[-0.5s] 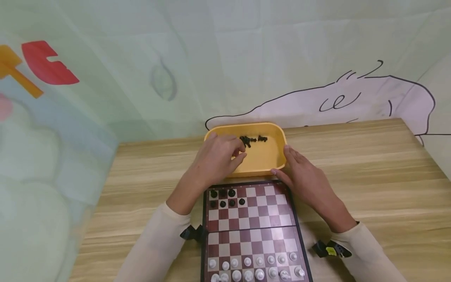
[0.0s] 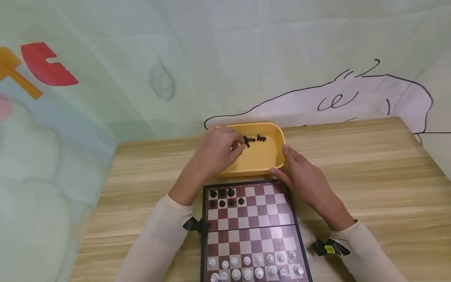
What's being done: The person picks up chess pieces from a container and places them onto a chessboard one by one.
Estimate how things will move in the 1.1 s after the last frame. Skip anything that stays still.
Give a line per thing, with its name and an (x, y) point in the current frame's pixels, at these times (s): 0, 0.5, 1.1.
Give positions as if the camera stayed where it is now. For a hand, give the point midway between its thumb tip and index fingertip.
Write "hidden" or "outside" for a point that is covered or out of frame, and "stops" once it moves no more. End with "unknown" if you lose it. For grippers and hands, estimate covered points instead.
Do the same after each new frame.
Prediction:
left hand: (235, 146) (234, 140) (239, 132)

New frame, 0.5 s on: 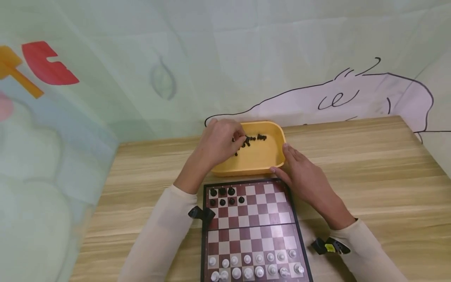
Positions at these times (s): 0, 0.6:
left hand: (235, 139) (239, 130)

